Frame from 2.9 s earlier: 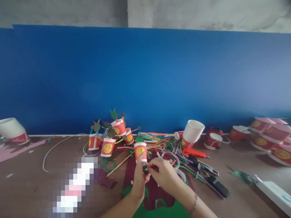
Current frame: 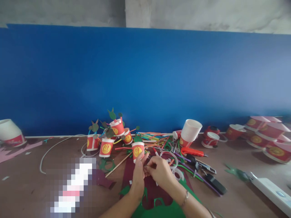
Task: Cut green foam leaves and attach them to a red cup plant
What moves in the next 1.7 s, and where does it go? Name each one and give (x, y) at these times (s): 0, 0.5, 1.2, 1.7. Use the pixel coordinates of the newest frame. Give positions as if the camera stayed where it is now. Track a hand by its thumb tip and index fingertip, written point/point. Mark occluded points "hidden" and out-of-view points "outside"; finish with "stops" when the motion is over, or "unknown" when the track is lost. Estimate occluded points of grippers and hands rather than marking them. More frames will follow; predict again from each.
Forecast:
small green foam leaf: hidden (149, 161) (153, 165) (153, 164)
left hand: (141, 159)/(143, 153) (149, 161)/(148, 169) (152, 166)/(152, 173) (152, 164)/(152, 170)
right hand: (149, 166)/(149, 170) (149, 155)/(153, 165) (153, 160)/(156, 168) (157, 162)/(155, 163)

